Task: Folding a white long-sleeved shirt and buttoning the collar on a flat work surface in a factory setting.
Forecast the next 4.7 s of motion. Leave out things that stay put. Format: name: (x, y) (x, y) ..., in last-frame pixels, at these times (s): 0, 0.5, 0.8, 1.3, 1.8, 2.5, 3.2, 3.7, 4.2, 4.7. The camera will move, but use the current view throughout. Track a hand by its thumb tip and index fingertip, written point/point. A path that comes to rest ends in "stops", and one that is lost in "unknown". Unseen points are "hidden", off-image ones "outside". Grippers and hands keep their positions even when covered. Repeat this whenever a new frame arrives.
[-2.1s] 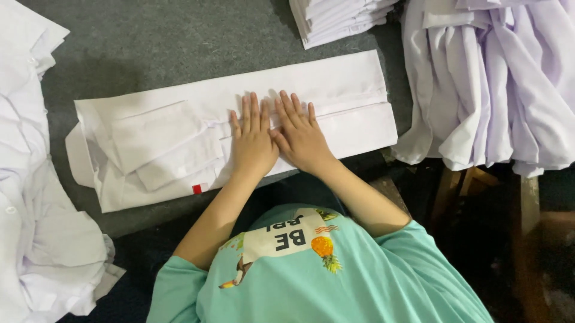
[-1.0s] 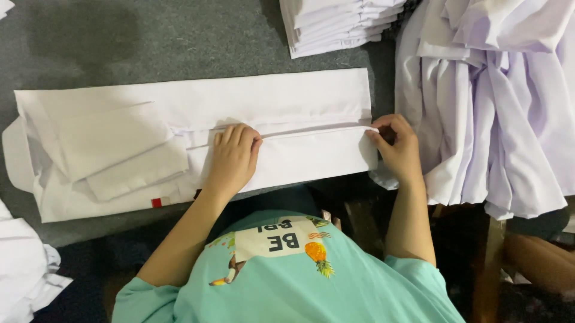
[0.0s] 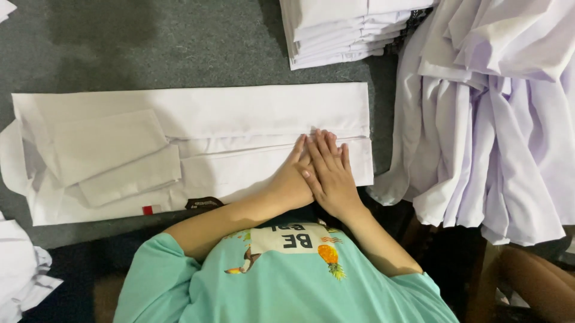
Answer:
white long-sleeved shirt: (196, 147) (196, 147) (196, 147) (196, 147) (199, 142) (199, 141) (190, 65) (179, 71) (180, 80) (176, 113)
left hand: (331, 184)/(339, 152) (339, 168)/(338, 129) (289, 141)/(282, 108) (271, 150)/(270, 130) (81, 236)/(72, 223) (59, 182)/(57, 164) outside (135, 108)/(126, 103) (216, 184)/(222, 173) (148, 248)/(154, 239)
right hand: (302, 171)/(307, 139) (350, 151)/(373, 121) (291, 138)/(300, 104) (337, 121)/(347, 91) (363, 131)/(372, 137) (366, 121)/(373, 113) (311, 190)/(321, 168) (315, 142)/(324, 131) (302, 145)/(312, 149) (249, 242)/(257, 232)

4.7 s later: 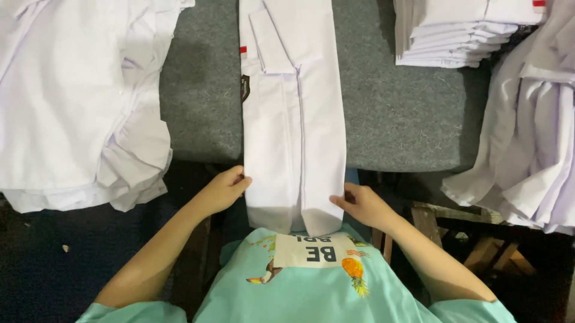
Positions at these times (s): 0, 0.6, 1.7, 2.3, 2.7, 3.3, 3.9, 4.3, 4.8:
left hand: (250, 179)/(251, 178) (254, 33)/(239, 25) (308, 1)/outside (316, 21)/outside (316, 22)/outside (317, 20)/outside outside outside outside
right hand: (333, 199)/(337, 196) (316, 58)/(319, 46) outside outside outside outside outside (319, 0)/outside outside

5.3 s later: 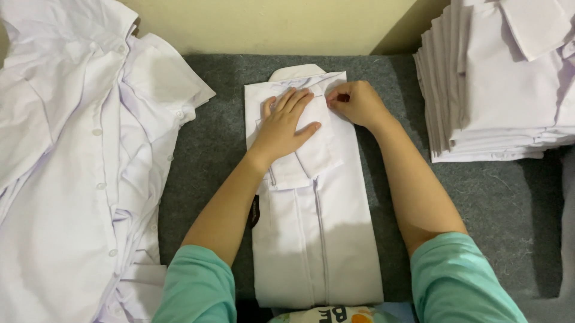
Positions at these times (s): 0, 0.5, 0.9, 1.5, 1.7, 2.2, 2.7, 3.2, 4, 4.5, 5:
left hand: (318, 127)/(312, 98) (296, 105)/(293, 94) (333, 138)/(323, 103) (335, 137)/(324, 101) (332, 145)/(324, 106) (336, 141)/(324, 106) (272, 101)/(275, 95) (287, 104)/(294, 97) (300, 109)/(297, 101) (301, 112)/(297, 104) (284, 101)/(287, 96)
right hand: (331, 102)/(328, 99) (371, 61)/(377, 68) (306, 102)/(299, 81) (321, 89)/(333, 62) (304, 109)/(320, 87) (322, 92)/(346, 78) (282, 135)/(295, 104) (298, 112)/(303, 105) (314, 104)/(322, 84) (327, 104)/(333, 87) (328, 103)/(335, 81)

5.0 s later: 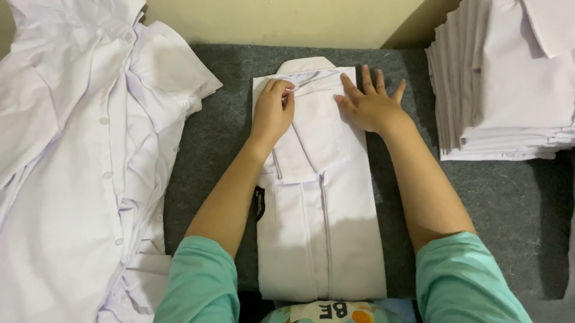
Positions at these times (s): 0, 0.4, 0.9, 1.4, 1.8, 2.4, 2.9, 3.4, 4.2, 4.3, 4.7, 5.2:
left hand: (291, 93)/(294, 88) (262, 78)/(264, 72) (255, 79)/(245, 68) (261, 84)/(250, 74) (242, 75)/(243, 69) (300, 107)/(298, 87) (303, 100)/(303, 91) (298, 106)/(301, 94) (296, 107)/(295, 105) (296, 108)/(294, 106) (293, 105)/(296, 106) (298, 92)/(293, 83)
right hand: (336, 96)/(344, 74) (284, 121)/(298, 80) (279, 152)/(276, 116) (276, 151)/(276, 117) (276, 150)/(275, 118) (319, 101)/(318, 93) (319, 99)/(316, 90) (311, 107)/(315, 105) (308, 97)/(308, 94) (307, 96)/(308, 94) (375, 57)/(372, 67) (306, 100)/(309, 91)

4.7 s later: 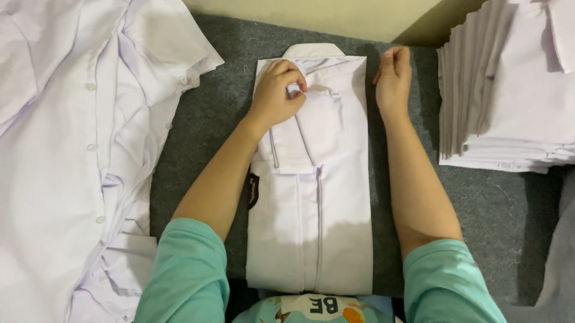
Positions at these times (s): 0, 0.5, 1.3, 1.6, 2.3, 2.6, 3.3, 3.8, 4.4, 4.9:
left hand: (299, 92)/(303, 93) (307, 78)/(302, 68) (306, 80)/(307, 59) (306, 79)/(312, 66) (338, 113)/(336, 88) (348, 141)/(334, 80) (351, 158)/(335, 116) (307, 206)/(292, 166) (297, 228)/(293, 198) (274, 311)/(278, 304)
right hand: (391, 51)/(386, 61) (314, 88)/(319, 79) (314, 83)/(319, 79) (320, 82)/(321, 82) (397, 43)/(393, 64) (341, 74)/(343, 79) (348, 76)/(348, 82) (313, 140)/(316, 111) (331, 248)/(340, 209) (350, 321)/(363, 296)

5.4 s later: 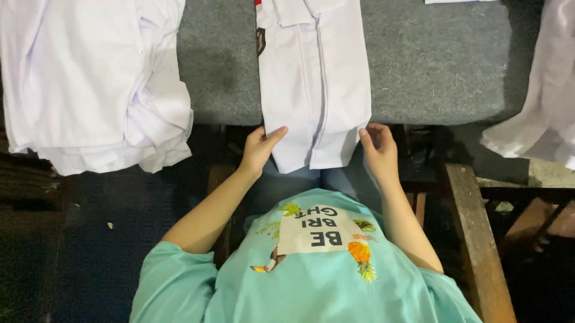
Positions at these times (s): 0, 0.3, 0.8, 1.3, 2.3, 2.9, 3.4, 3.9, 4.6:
white long-sleeved shirt: (313, 43) (315, 44) (312, 42) (309, 34) (308, 40) (309, 25) (310, 29) stops
left hand: (289, 127)/(282, 130) (280, 128)/(278, 126) (290, 180)/(285, 181) (279, 191)/(288, 180) (276, 79)/(276, 65) (277, 146)/(288, 140) (273, 137)/(290, 130) (274, 116)/(296, 113) (285, 149)/(310, 139)
right hand: (360, 130)/(367, 127) (351, 129)/(349, 129) (355, 175)/(356, 160) (389, 172)/(367, 162) (360, 79)/(361, 53) (367, 132)/(360, 135) (374, 137)/(352, 131) (378, 117)/(337, 100) (349, 122)/(331, 116)

